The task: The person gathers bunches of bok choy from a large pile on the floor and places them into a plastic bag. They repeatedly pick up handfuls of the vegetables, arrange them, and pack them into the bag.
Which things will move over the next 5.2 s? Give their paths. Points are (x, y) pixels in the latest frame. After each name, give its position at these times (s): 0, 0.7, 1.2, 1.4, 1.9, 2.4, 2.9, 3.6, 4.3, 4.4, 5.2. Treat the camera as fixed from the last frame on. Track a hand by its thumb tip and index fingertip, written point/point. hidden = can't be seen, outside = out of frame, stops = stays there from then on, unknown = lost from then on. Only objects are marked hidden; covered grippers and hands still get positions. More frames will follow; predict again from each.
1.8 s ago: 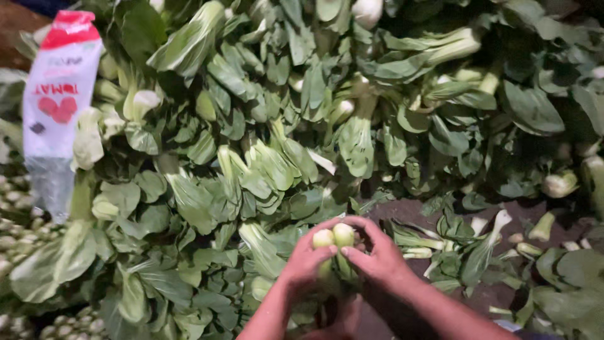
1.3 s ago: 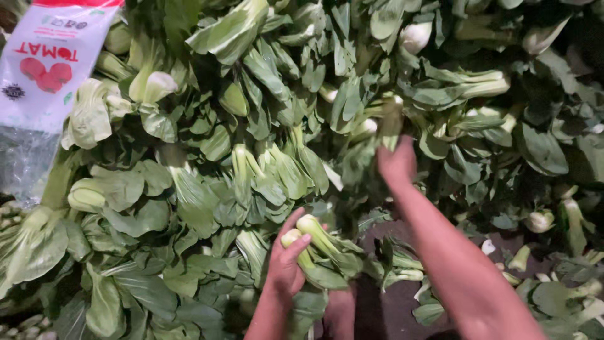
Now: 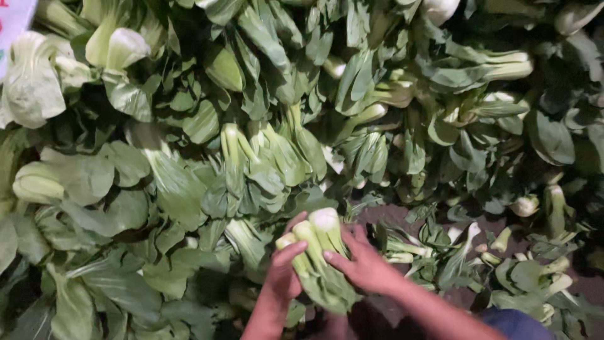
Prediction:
bunch of bok choy: (319, 257) (300, 252) (320, 259) (318, 261) (312, 260) (320, 252) (308, 250) (331, 259) (342, 255) (346, 259) (352, 263)
left hand: (302, 244)/(307, 215) (270, 252)/(290, 210) (297, 250)/(309, 223) (300, 252)/(306, 228) (299, 264)/(310, 241) (308, 261)/(314, 235) (286, 258)/(303, 238) (300, 276)/(309, 244) (331, 266)/(337, 241) (333, 266)/(340, 242) (331, 261)/(335, 240)
right hand: (331, 253)/(333, 224) (379, 228)/(388, 190) (343, 234)/(357, 206) (325, 248)/(352, 212) (334, 246)/(340, 216) (343, 240)/(342, 216) (395, 122)/(396, 113) (371, 245)/(371, 196) (364, 244)/(383, 209) (359, 250)/(383, 211) (363, 261)/(404, 232)

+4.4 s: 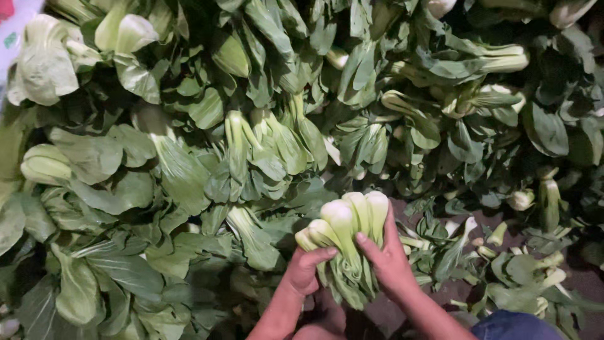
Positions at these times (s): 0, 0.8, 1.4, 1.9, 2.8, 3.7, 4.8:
bunch of bok choy: (345, 244) (352, 248) (419, 205) outside outside outside (451, 339)
clear plastic bag: hidden hidden (529, 336) outside outside outside outside
left hand: (333, 250)/(340, 227) (331, 245)/(335, 226) (400, 207)/(398, 183) (471, 334)/(458, 304) (476, 335)/(504, 328) (416, 283)/(427, 268) (413, 290)/(426, 270)
right hand: (359, 234)/(382, 198) (362, 246)/(403, 218) (390, 242)/(471, 206) outside outside outside outside

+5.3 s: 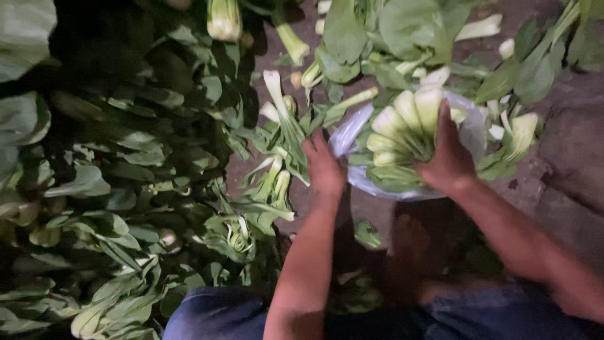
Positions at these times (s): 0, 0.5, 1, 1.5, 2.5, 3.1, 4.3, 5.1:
bunch of bok choy: (404, 137) (378, 149) (379, 152) (374, 151) (379, 159) (378, 154) (379, 159) (388, 146)
clear plastic bag: (411, 144) (407, 141) (404, 147) (404, 146) (407, 147) (407, 145) (405, 143) (397, 144)
left hand: (340, 158)/(320, 128) (341, 157)/(321, 134) (342, 175)/(325, 151) (335, 170)/(327, 167) (347, 131)/(342, 113) (343, 121)/(340, 114) (352, 145)/(335, 135) (337, 172)/(334, 168)
right hand: (413, 165)/(448, 101) (392, 176)/(410, 117) (381, 175)/(413, 116) (381, 179)/(408, 123) (366, 134)/(361, 101) (358, 137)/(361, 105) (363, 133)/(369, 97) (380, 190)/(368, 176)

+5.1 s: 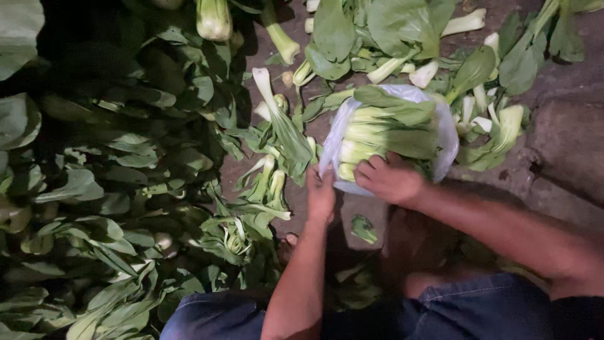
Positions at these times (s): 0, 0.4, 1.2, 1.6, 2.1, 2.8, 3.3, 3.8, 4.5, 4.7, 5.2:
bunch of bok choy: (379, 142) (378, 141) (376, 144) (376, 137) (365, 154) (360, 159) (359, 161) (358, 155) (364, 146) (364, 155) (364, 155)
clear plastic bag: (389, 140) (391, 140) (386, 147) (386, 141) (389, 144) (390, 129) (384, 133) (377, 136) (392, 150) (402, 156) (417, 162)
left hand: (330, 169)/(328, 166) (336, 176)/(328, 165) (333, 185)/(324, 172) (331, 167)/(314, 147) (330, 108)/(329, 99) (331, 125)/(324, 105) (322, 128)/(320, 118) (329, 159)/(311, 142) (324, 184)/(307, 177) (319, 196)/(319, 193) (328, 195)/(317, 181)
right hand: (373, 185)/(361, 172) (361, 183)/(354, 170) (346, 183)/(348, 162) (357, 194)/(354, 171) (366, 137)/(363, 110) (352, 135)/(351, 97) (337, 141)/(340, 102) (351, 151)/(346, 118) (364, 198)/(351, 184) (369, 231)/(349, 208) (417, 176)/(442, 150)

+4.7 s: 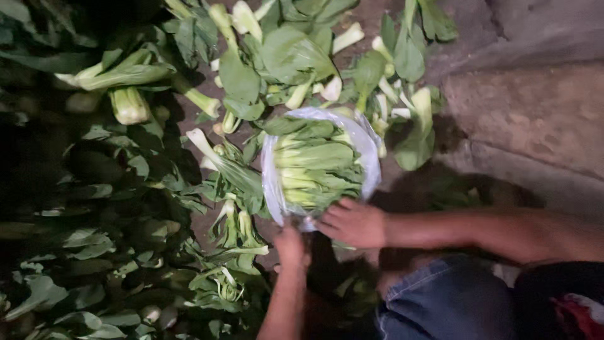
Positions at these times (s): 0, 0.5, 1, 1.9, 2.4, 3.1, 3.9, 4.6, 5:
bunch of bok choy: (315, 168) (315, 168) (323, 163) (320, 154) (296, 167) (296, 167) hidden hidden hidden
clear plastic bag: (320, 168) (322, 172) (307, 175) (260, 207) stops
left hand: (294, 218)/(295, 215) (300, 215)/(287, 205) (301, 224)/(288, 213) (272, 198)/(259, 197) (249, 239)/(242, 222) (47, 311)/(21, 315) outside outside outside
right hand: (343, 237)/(318, 222) (368, 173)/(380, 143) (320, 205)/(318, 197) (317, 206)/(315, 192) (230, 180)/(219, 167) (133, 191)/(119, 168) outside outside outside

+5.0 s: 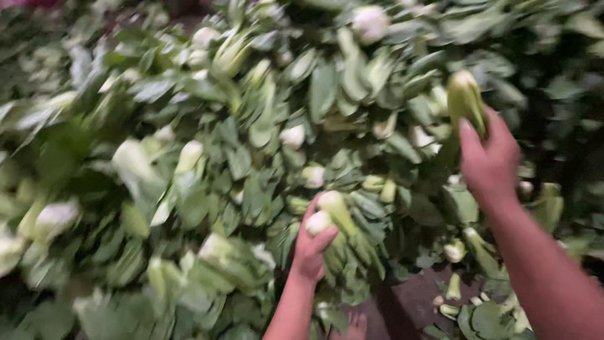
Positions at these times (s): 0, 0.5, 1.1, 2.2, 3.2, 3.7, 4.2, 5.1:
bunch of bok choy: (342, 231) (332, 246) (333, 263) (321, 269) (307, 275) (293, 312) (285, 321) (287, 317)
left hand: (335, 230)/(325, 194) (337, 249)/(319, 208) (346, 293)/(335, 224) (291, 264)/(296, 216) (311, 279)/(289, 247) (280, 301)/(263, 267) (279, 314)/(260, 280) (276, 334)/(269, 265)
right hand: (463, 124)/(474, 107) (376, 185)/(381, 174) (433, 261)/(410, 221) (362, 181)/(346, 178) (318, 273)/(332, 235) (296, 292)/(297, 261) (296, 318)/(291, 297) (373, 299)/(359, 239)

